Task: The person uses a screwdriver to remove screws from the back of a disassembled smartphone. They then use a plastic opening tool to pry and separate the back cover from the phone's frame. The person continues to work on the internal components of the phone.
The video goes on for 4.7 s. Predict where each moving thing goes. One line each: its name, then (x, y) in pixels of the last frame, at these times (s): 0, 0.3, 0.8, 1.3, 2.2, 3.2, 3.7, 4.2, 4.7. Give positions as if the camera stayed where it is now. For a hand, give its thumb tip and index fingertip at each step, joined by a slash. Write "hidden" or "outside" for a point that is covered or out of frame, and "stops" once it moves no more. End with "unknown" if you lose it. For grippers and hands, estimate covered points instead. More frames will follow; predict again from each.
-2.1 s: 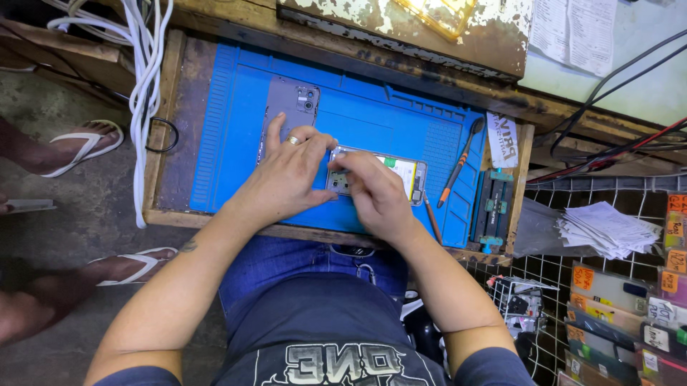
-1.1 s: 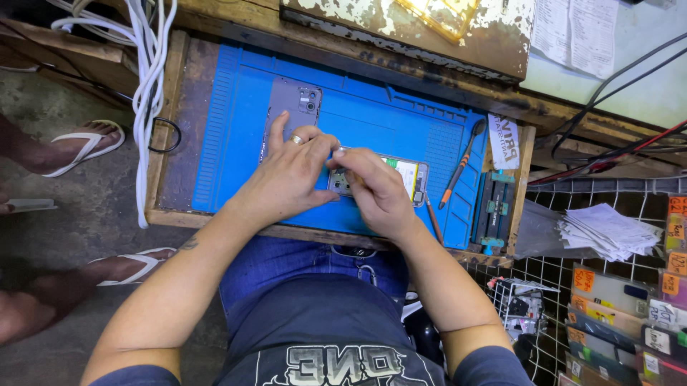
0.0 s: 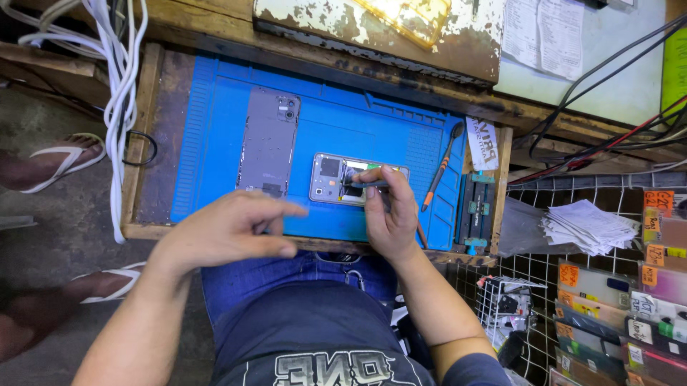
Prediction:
silver precision screwdriver: (369, 183) (355, 189) (338, 187) (333, 185) (339, 180) (358, 196) (338, 203) (323, 205) (323, 202)
left hand: (293, 251)/(306, 206) (303, 264)/(301, 221) (305, 263)/(295, 231) (306, 262)/(294, 232) (303, 244)/(296, 212) (304, 235)/(297, 207) stops
right hand: (370, 190)/(384, 167) (358, 193)/(367, 172) (335, 194)/(341, 177) (332, 192)/(333, 173) (344, 184)/(342, 157) (354, 202)/(373, 178) (340, 209)/(346, 195) (333, 208)/(330, 192) (334, 209)/(328, 192)

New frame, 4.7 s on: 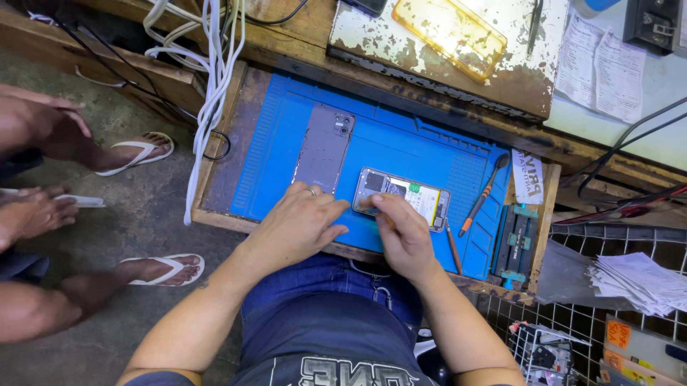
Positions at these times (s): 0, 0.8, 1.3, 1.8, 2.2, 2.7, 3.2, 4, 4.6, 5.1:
silver precision screwdriver: (367, 209) (382, 208) (394, 213) (379, 211) (378, 209) (376, 206) (371, 207) (392, 209) (404, 217) (396, 216)
left hand: (344, 235)/(345, 211) (346, 226)/(344, 203) (343, 231)/(342, 208) (344, 234)/(344, 209) (341, 234)/(341, 210) (339, 232)/(339, 209) (341, 227)/(341, 210) (356, 219)/(357, 206) (362, 209)/(355, 207) (356, 209)/(354, 208)
right hand: (376, 218)/(374, 200) (377, 211)/(386, 193) (393, 220)/(411, 198) (378, 216)/(390, 198) (360, 218)/(372, 202) (372, 207)/(373, 190) (372, 213)/(372, 192) (389, 216)/(409, 196) (399, 220)/(424, 202) (395, 219)/(405, 198)

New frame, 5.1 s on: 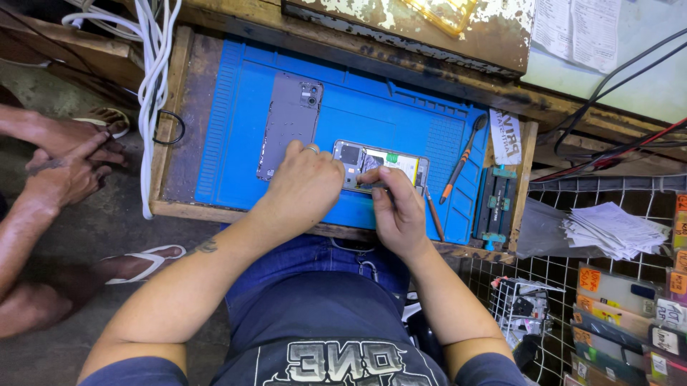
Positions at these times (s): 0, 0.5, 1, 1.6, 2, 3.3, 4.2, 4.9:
silver precision screwdriver: (371, 186) (383, 182) (356, 178) (346, 175) (393, 160) (390, 148) (381, 147) (378, 136)
left hand: (330, 182)/(328, 181) (318, 170)/(310, 171) (317, 179)/(313, 177) (314, 181)/(310, 176) (333, 195)/(340, 145) (337, 196)/(342, 136) stops
right hand: (371, 189)/(379, 166) (376, 185)/(399, 157) (353, 183)/(369, 163) (338, 193)/(351, 170) (387, 169)/(410, 143) (386, 155)/(403, 131) (374, 149)/(393, 127) (372, 146)/(390, 115)

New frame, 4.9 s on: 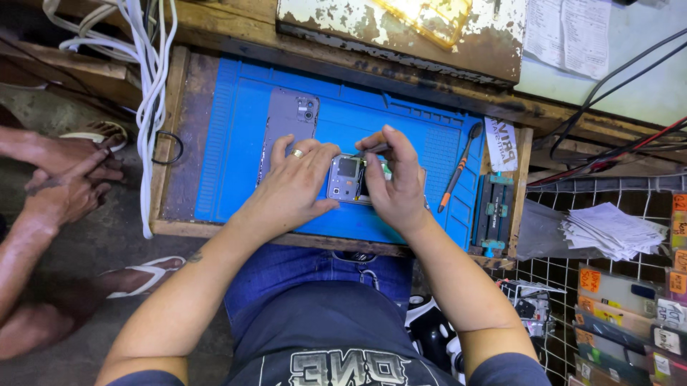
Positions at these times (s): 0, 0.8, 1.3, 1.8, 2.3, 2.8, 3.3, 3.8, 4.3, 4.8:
smartphone with exposed internals: (376, 182) (378, 183) (380, 182) (388, 183) (390, 183) (388, 147) (364, 179) (357, 168) (378, 158) (383, 175)
silver precision screwdriver: (375, 149) (363, 148) (360, 151) (429, 144) (443, 168) (458, 194) (474, 220) stops
left hand: (335, 209)/(336, 151) (336, 210)/(337, 150) (336, 208)/(338, 150) (340, 206)/(345, 146) (342, 203)/(351, 155) (307, 145)/(332, 145) (324, 137)/(353, 142) (314, 132)/(349, 130) (330, 132)/(350, 130) (366, 186)/(365, 138)
right hand: (369, 159)/(386, 129) (359, 153)/(372, 130) (352, 157)/(363, 134) (422, 153)/(440, 120) (420, 179)/(425, 150) (419, 161)/(420, 145) (374, 216)/(365, 167) (367, 211)/(360, 165) (399, 180)/(385, 155) (398, 174)/(379, 165)

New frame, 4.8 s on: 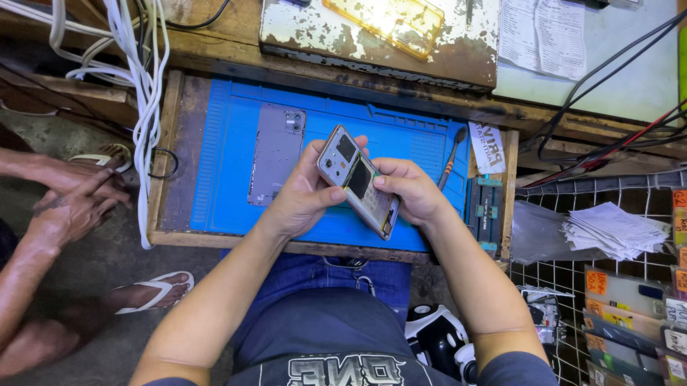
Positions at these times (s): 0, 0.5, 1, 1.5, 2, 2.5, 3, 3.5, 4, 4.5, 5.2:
smartphone with exposed internals: (360, 181) (343, 173) (350, 184) (350, 161) (368, 139) (386, 171) (368, 173) (368, 169) (367, 171) (370, 175) (368, 184)
left hand: (341, 192)/(340, 147) (333, 179)/(323, 138) (326, 180)/(339, 136) (355, 151)/(329, 112) (380, 171)/(348, 97) (362, 175)/(386, 157) (345, 176)/(364, 157) (343, 177)/(362, 153) (344, 176)/(364, 156) (343, 181)/(363, 159) (338, 195)/(358, 175)
right hand: (379, 180)/(361, 173) (369, 189)/(369, 166) (364, 200)/(363, 178) (359, 215)/(354, 183) (382, 197)/(383, 172) (415, 188)/(418, 171) (440, 165)/(443, 151) (385, 248)/(397, 235) (376, 265)/(388, 251) (377, 267)/(377, 248) (376, 278)/(378, 261)

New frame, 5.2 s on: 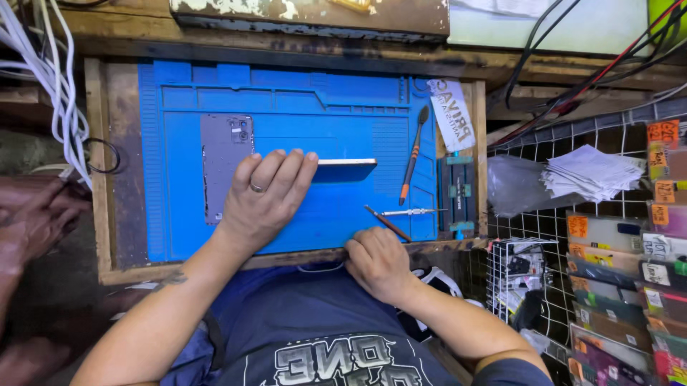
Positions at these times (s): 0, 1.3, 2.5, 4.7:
smartphone with exposed internals: (324, 168) (323, 174) (325, 169) (320, 136)
wooden drawer lined with a blue mat: (290, 163) (294, 171) (304, 167) (295, 150)
left hand: (294, 184)/(310, 160) (297, 184)/(312, 159) (306, 187)/(313, 154) (290, 147)/(307, 121)

